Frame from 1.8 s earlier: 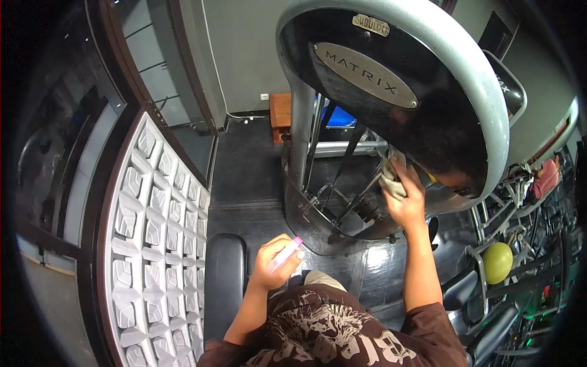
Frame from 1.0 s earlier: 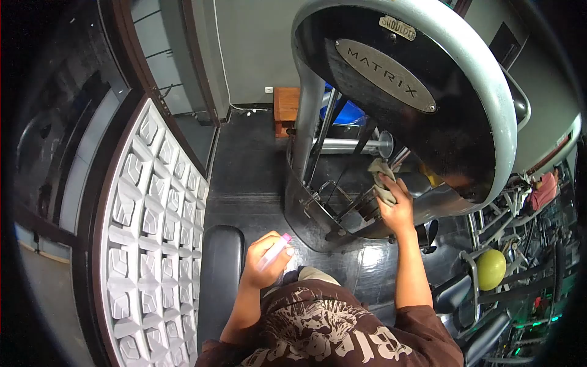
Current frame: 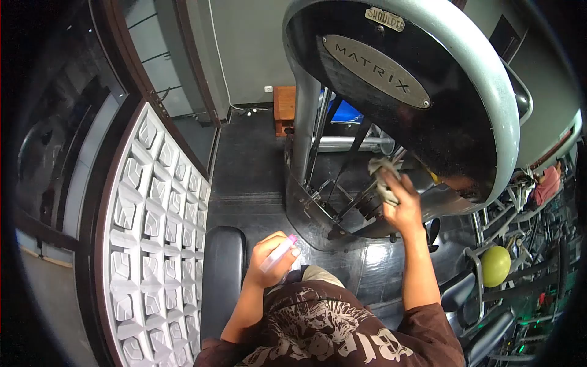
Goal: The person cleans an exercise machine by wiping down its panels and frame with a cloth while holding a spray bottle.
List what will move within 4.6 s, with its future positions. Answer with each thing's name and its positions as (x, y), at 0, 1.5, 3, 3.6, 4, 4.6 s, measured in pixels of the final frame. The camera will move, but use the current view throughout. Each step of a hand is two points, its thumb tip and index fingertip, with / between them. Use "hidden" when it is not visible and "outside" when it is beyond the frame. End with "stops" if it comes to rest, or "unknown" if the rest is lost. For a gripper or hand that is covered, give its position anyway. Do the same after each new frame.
beige cleaning cloth: (384, 180) (413, 174) (374, 188) (379, 188) (373, 187) (367, 195)
right hand: (387, 193)/(384, 169) (403, 170)/(408, 158) (374, 194)/(375, 179) (374, 198)/(374, 181) (373, 199)/(370, 180) (369, 204)/(368, 192)

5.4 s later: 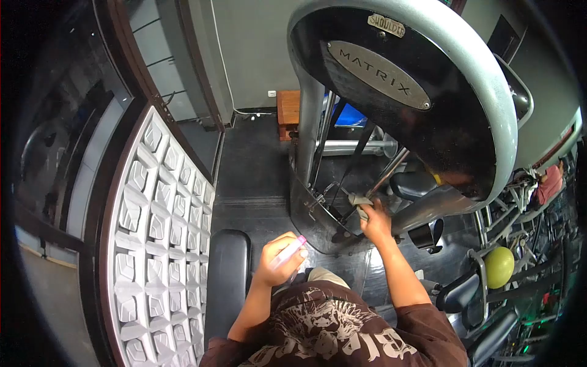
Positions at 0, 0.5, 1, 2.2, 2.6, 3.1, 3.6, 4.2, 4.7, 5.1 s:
beige cleaning cloth: (360, 205) (356, 210) (356, 212) (352, 207) (346, 201) (355, 213) (313, 199) (304, 217) (325, 230) (336, 236)
clear spray bottle with pink nozzle: (289, 252) (288, 253) (291, 254) (288, 256) (289, 253) (283, 250) (290, 247) (275, 280) (287, 276) (284, 274)
left hand: (306, 253)/(304, 254) (303, 253)/(302, 255) (309, 256)/(306, 257) (304, 252)/(301, 258) (303, 251)/(300, 256) (292, 247)/(290, 252) (300, 242)/(297, 250) (284, 272)/(283, 276) (297, 268)/(296, 272) (292, 266)/(292, 272)
right hand: (363, 215)/(361, 203) (361, 222)/(359, 209) (361, 221)/(357, 208) (354, 219)/(349, 205) (348, 215)/(348, 202) (353, 222)/(353, 210) (323, 212)/(316, 197) (313, 222)/(316, 219) (329, 231)/(329, 224) (345, 239)/(342, 230)

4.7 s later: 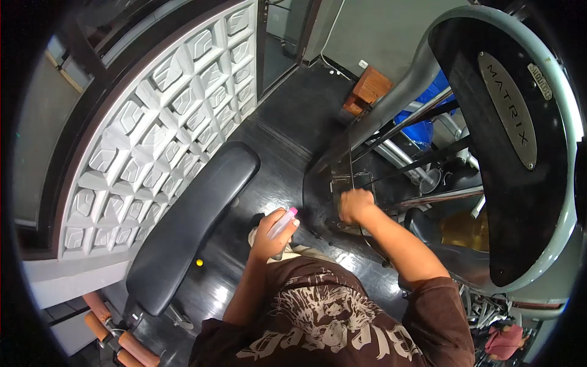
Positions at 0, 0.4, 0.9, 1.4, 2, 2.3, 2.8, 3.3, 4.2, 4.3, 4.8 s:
beige cleaning cloth: (342, 207) (346, 221) (344, 206) (334, 156) (338, 140) (342, 177) (341, 180) (335, 168) (352, 133) (355, 138) (351, 144)
clear spray bottle with pink nozzle: (282, 224) (280, 220) (291, 200) (286, 182) (274, 149) (280, 144) (273, 139) (270, 132) (259, 120) (259, 118) (249, 108)
left hand: (297, 223)/(292, 227) (293, 218)/(289, 224) (306, 200)/(299, 205) (300, 184)/(294, 187) (287, 150)/(282, 156) (294, 146)/(287, 151) (286, 141)/(279, 146) (283, 135)/(277, 140) (272, 123)/(267, 127) (270, 122)/(266, 126) (261, 111)/(256, 116)
right hand: (345, 211)/(348, 205) (353, 229)/(355, 218) (349, 212)/(351, 204) (336, 167)/(339, 165) (343, 149)/(347, 147) (346, 184)/(351, 181) (341, 182)/(346, 180) (341, 173)/(349, 170) (348, 147)/(353, 133) (349, 153)/(354, 137) (349, 159)/(350, 143)

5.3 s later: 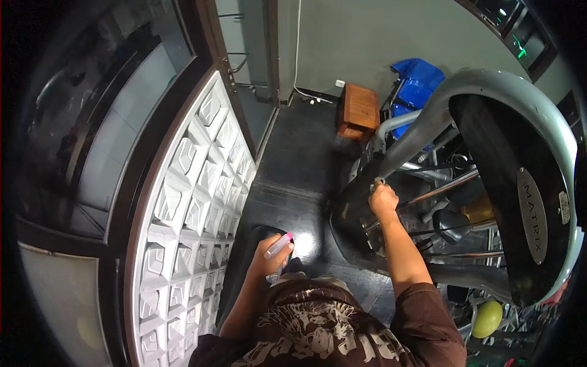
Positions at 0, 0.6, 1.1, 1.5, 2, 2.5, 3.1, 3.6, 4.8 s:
beige cleaning cloth: (377, 184) (395, 248) (382, 203) (387, 216) (365, 205) (367, 198) (372, 206) (372, 221) (378, 252)
clear spray bottle with pink nozzle: (278, 247) (308, 243) (304, 242) (305, 246) (305, 249) (269, 248) (278, 245) (288, 246) (283, 254)
left hand: (291, 246)/(288, 252) (321, 245)/(316, 248) (317, 245)/(313, 247) (319, 248)/(315, 250) (318, 251)/(313, 251) (283, 247)/(280, 249) (292, 244)/(289, 246) (301, 246)/(298, 248) (296, 255)/(293, 257)
right hand: (375, 193)/(377, 185) (399, 262)/(399, 247) (384, 214)/(383, 203) (386, 230)/(387, 216) (366, 221)/(374, 202) (370, 210)/(374, 206) (378, 219)/(385, 210) (378, 225)/(387, 219) (383, 256)/(386, 251)

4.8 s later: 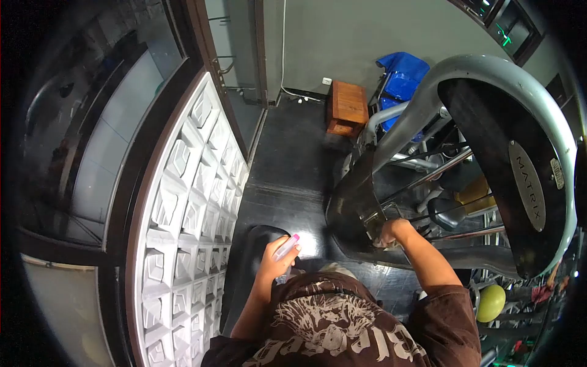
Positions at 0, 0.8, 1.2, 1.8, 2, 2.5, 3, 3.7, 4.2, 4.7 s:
beige cleaning cloth: (379, 240) (371, 221) (372, 208) (373, 198) (377, 227) (375, 227) (373, 214) (365, 175) (369, 166) (376, 217)
clear spray bottle with pink nozzle: (286, 248) (289, 246) (296, 244) (316, 233) (315, 231) (326, 228) (327, 205) (305, 202) (293, 198) (311, 199)
left hand: (299, 247)/(296, 249) (302, 247)/(299, 248) (310, 245)/(307, 246) (330, 232)/(327, 236) (328, 230)/(325, 234) (339, 227)/(335, 232) (341, 205)/(336, 207) (317, 201)/(312, 204) (306, 196)/(300, 202) (324, 199)/(318, 205)
right hand: (384, 244)/(386, 239) (379, 225)/(383, 218) (379, 216)/(382, 207) (380, 214)/(384, 205) (386, 233)/(388, 226) (385, 225)/(381, 218) (383, 216)/(384, 209) (368, 184)/(372, 174) (368, 171)/(373, 168) (378, 224)/(381, 222)

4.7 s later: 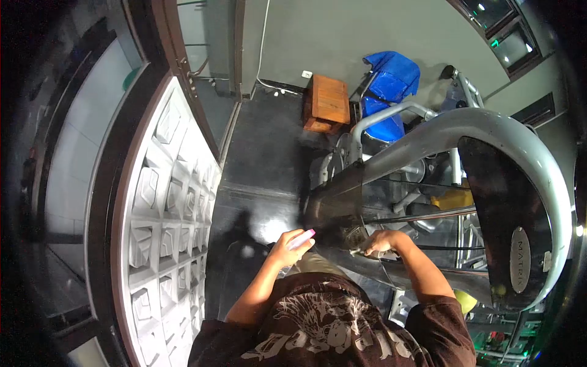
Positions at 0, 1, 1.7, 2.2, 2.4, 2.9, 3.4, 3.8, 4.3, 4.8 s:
beige cleaning cloth: (363, 246) (349, 179) (357, 189) (363, 226) (361, 205) (360, 227) (360, 201) (358, 165) (357, 164) (363, 174)
clear spray bottle with pink nozzle: (300, 239) (284, 240) (270, 245) (277, 237) (279, 235) (280, 231) (285, 227) (281, 227) (280, 226) (275, 228)
left hand: (314, 241)/(307, 244) (297, 237)/(293, 239) (283, 240)/(281, 242) (290, 232)/(288, 236) (293, 230)/(290, 234) (293, 226)/(290, 229) (300, 222)/(297, 222) (295, 220)/(292, 222) (293, 220)/(291, 224) (288, 221)/(286, 224)
right hand: (366, 255)/(368, 249) (350, 189)/(353, 182) (343, 196)/(345, 190) (348, 241)/(350, 236) (342, 208)/(344, 203) (343, 238)/(344, 236) (341, 211)/(340, 206) (348, 177)/(348, 173) stops

